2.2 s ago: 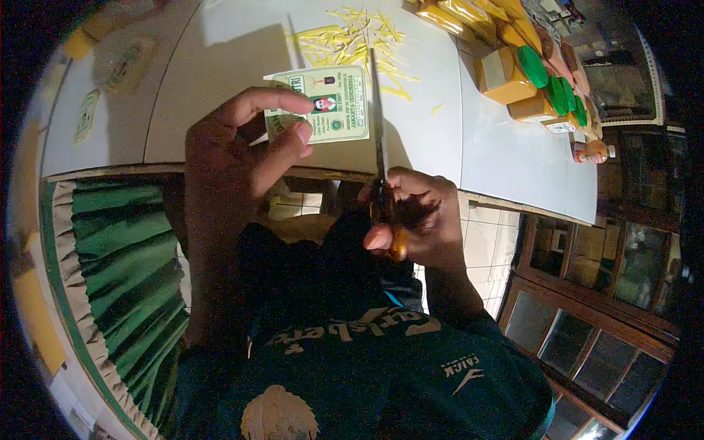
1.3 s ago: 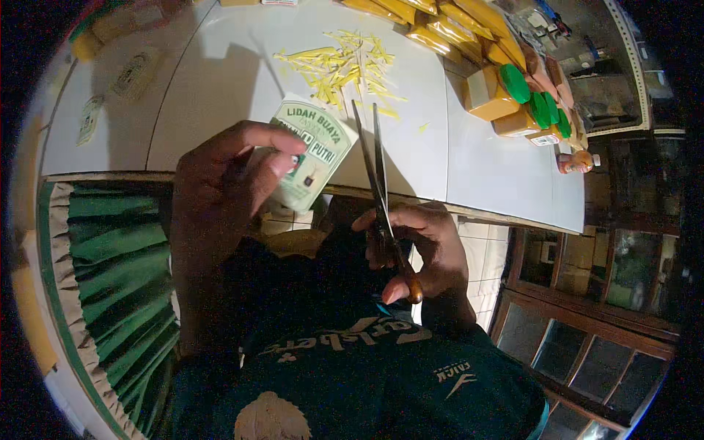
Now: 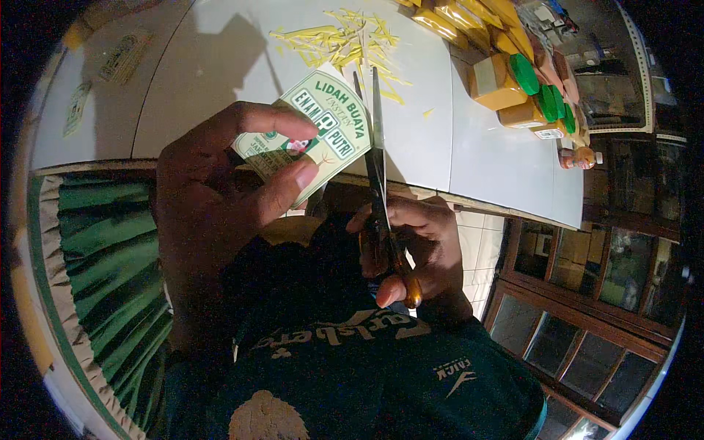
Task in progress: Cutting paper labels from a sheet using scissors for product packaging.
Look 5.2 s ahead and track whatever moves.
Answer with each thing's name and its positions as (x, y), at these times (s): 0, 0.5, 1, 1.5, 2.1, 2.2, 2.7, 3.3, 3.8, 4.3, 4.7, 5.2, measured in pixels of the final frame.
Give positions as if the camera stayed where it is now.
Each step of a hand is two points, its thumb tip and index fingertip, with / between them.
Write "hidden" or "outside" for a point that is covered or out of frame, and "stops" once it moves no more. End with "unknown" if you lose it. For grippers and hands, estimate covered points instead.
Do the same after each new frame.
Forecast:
scissors with amber handles: (381, 209) (381, 209) (386, 209) (388, 204) (387, 204) (400, 176) (398, 177) (363, 221) (362, 221) (360, 217) (357, 217) (355, 215)
green Lidah Buaya paper label: (305, 137) (306, 137) (304, 138) (302, 140) (299, 139) (304, 137) (310, 126) (327, 113) (325, 112) (321, 109) (319, 108) (316, 110)
left hand: (302, 172)/(303, 133) (307, 168)/(306, 131) (303, 173)/(303, 130) (294, 176)/(300, 136) (294, 176)/(298, 133) (301, 171)/(306, 127) (290, 149)/(305, 117) (321, 158)/(299, 102) (307, 161)/(309, 104) (310, 157)/(307, 104) (309, 154)/(308, 104) (308, 157)/(302, 106)
right hand: (375, 315)/(358, 219) (375, 317)/(360, 223) (389, 315)/(365, 229) (415, 327)/(373, 240) (402, 311)/(381, 229) (385, 259)/(391, 197) (414, 261)/(372, 196) (362, 338)/(336, 235) (355, 325)/(343, 237) (345, 321)/(337, 230) (343, 323)/(335, 236) (345, 318)/(335, 242)

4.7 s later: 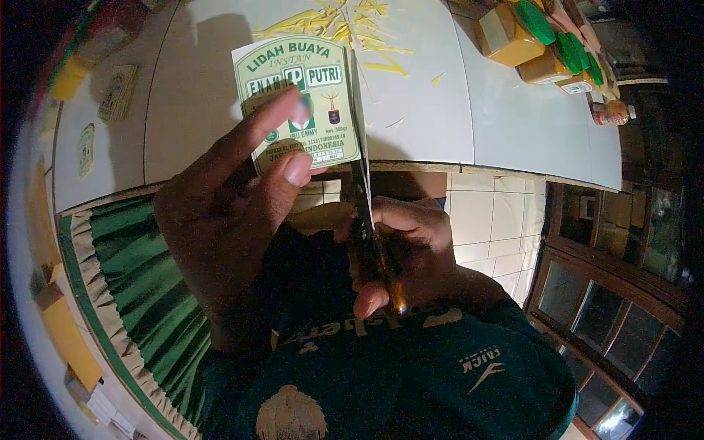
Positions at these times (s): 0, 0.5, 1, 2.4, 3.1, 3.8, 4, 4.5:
scissors with amber handles: (364, 209) (362, 206) (361, 206) (427, 145) (372, 210) stops
green Lidah Buaya paper label: (297, 102) (294, 105) (294, 113) (277, 130) (269, 114) (273, 110) (266, 113) (263, 112)
left hand: (296, 153)/(286, 101) (295, 157)/(280, 104) (290, 161)/(282, 111) (282, 159)/(270, 131) (277, 169)/(256, 122) (279, 172)/(266, 122) (277, 174)/(257, 119) (273, 170)/(254, 119)
right hand: (356, 323)/(345, 231) (358, 318)/(347, 237) (355, 316)/(344, 240) (456, 237)/(392, 155) (370, 335)/(352, 235) (376, 342)/(357, 240) (372, 340)/(356, 238) (371, 337)/(355, 236)

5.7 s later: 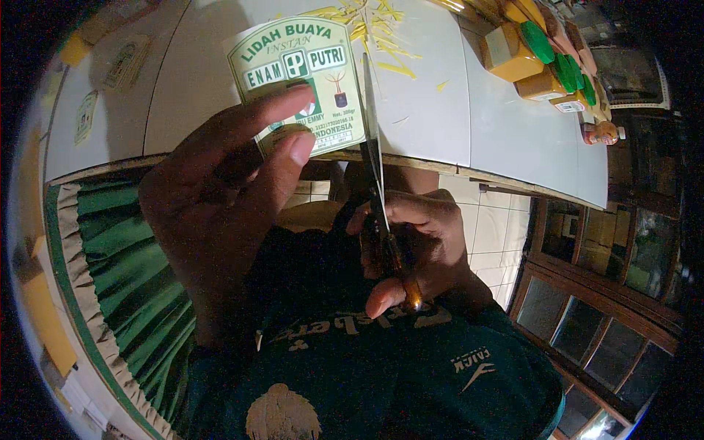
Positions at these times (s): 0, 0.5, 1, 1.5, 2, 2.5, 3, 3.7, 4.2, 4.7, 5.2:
scissors with amber handles: (378, 202) (376, 203) (397, 175) (421, 142) (396, 187) (383, 199) (376, 194) (376, 188) (378, 193) (378, 193) (385, 194)
green Lidah Buaya paper label: (297, 86) (297, 88) (299, 83) (299, 110) (285, 120) (299, 111) (294, 109) (307, 109) (301, 112) (296, 112) (294, 113)
left hand: (309, 139)/(283, 95) (294, 141)/(288, 93) (293, 137)/(289, 94) (299, 148)/(285, 116) (302, 151)/(280, 113) (327, 149)/(295, 103) (324, 144)/(295, 101) (338, 142)/(298, 108) (330, 146)/(297, 112) (321, 146)/(297, 111) (314, 151)/(296, 110)
right hand: (369, 323)/(361, 226) (366, 321)/(360, 233) (363, 284)/(371, 212) (440, 227)/(383, 169) (393, 313)/(362, 195) (370, 316)/(358, 207) (355, 298)/(352, 214) (348, 289)/(348, 211) (355, 297)/(356, 217) (356, 295)/(360, 221) (370, 306)/(370, 224)

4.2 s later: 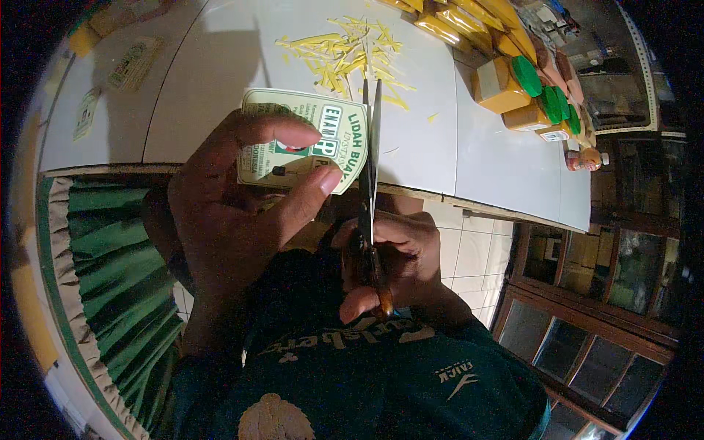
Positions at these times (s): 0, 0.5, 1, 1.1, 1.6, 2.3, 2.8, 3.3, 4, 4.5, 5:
scissors with amber handles: (367, 218) (367, 218) (374, 220) (374, 219) (413, 156) (410, 122) (397, 112) (411, 114) (432, 106) (416, 114) (436, 114)
green Lidah Buaya paper label: (304, 140) (300, 139) (297, 140) (298, 138) (276, 112) (64, 125) hidden hidden hidden hidden (87, 112)
green Lidah Buaya paper label: (132, 63) (132, 63) (132, 63) (132, 63) (132, 63) (132, 63) (132, 63) (132, 63) (145, 45) (147, 49) (144, 18)
left hand: (329, 174)/(300, 139) (319, 173)/(301, 138) (312, 176)/(300, 137) (313, 176)/(301, 138) (288, 133)/(281, 105) (81, 118)/(72, 122) (100, 100)/(97, 87) (112, 87)/(108, 67) (149, 60)/(137, 38) (152, 66)/(136, 46) (137, 23)/(138, 25)
right hand: (343, 315)/(345, 239) (343, 313)/(349, 244) (357, 323)/(359, 247) (358, 323)/(359, 248) (378, 261)/(383, 201) (377, 147)/(389, 131) (365, 146)/(368, 131) (377, 142)/(382, 123) (398, 124)/(401, 138) (382, 134)/(389, 147) (396, 146)/(410, 165)

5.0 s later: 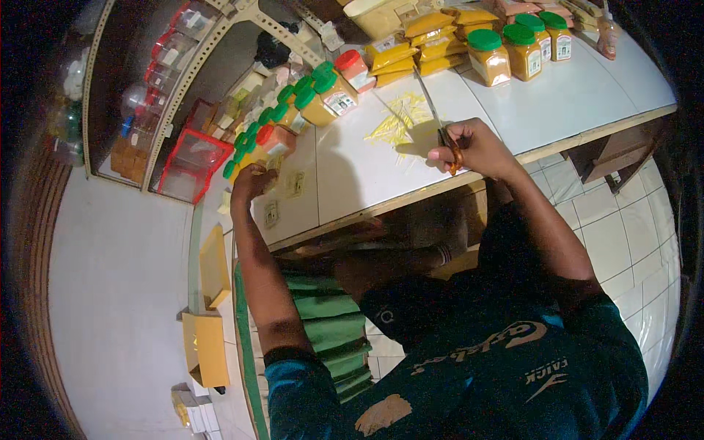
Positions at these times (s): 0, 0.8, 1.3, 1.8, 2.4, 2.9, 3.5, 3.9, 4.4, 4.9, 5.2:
scissors with amber handles: (438, 121) (428, 130) (430, 126) (433, 133) (482, 200) (482, 218) (466, 208) (470, 204) (461, 215) (451, 201) (455, 200)
green Lidah Buaya paper label: (272, 168) (267, 193) (277, 196) (258, 182) (358, 173) (371, 179) (377, 170) (378, 168) (385, 169) (394, 173) (394, 173)
left hand: (268, 173)/(270, 173) (264, 181)/(258, 185) (281, 203)/(268, 200) (253, 185)/(248, 185) (373, 194)/(358, 183) (379, 199)/(367, 192) (374, 191)/(364, 181) (372, 192)/(364, 180) (378, 193)/(370, 178) (385, 199)/(381, 179) (385, 195)/(382, 179)
right hand: (432, 155)/(455, 160) (424, 162)/(447, 160) (421, 152)/(450, 151) (428, 168)/(447, 160) (477, 232)/(486, 221) (473, 252)/(464, 229) (467, 237)/(459, 214) (462, 238)/(459, 217) (469, 263)/(459, 218) (451, 247)/(452, 215) (458, 250)/(455, 218)

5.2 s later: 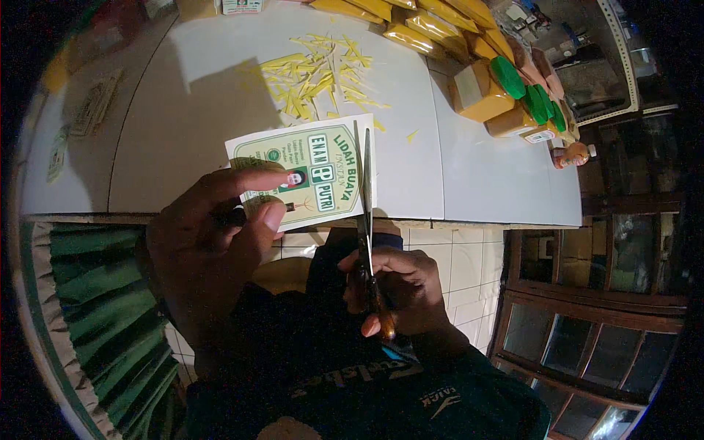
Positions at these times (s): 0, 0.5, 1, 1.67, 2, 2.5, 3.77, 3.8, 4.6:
scissors with amber handles: (367, 251) (369, 251) (366, 245) (385, 222) (358, 255) (368, 265) (363, 262) (363, 262) (367, 250)
green Lidah Buaya paper label: (301, 174) (295, 168) (290, 162) (255, 142) (250, 143) (289, 171) (290, 170) (289, 170) (304, 188)
right hand: (363, 338)/(350, 268) (365, 337)/(351, 274) (371, 318)/(356, 270) (411, 306)/(348, 238) (370, 341)/(348, 262) (369, 355)/(356, 273) (360, 346)/(353, 279) (359, 345)/(353, 280) (364, 329)/(355, 265)

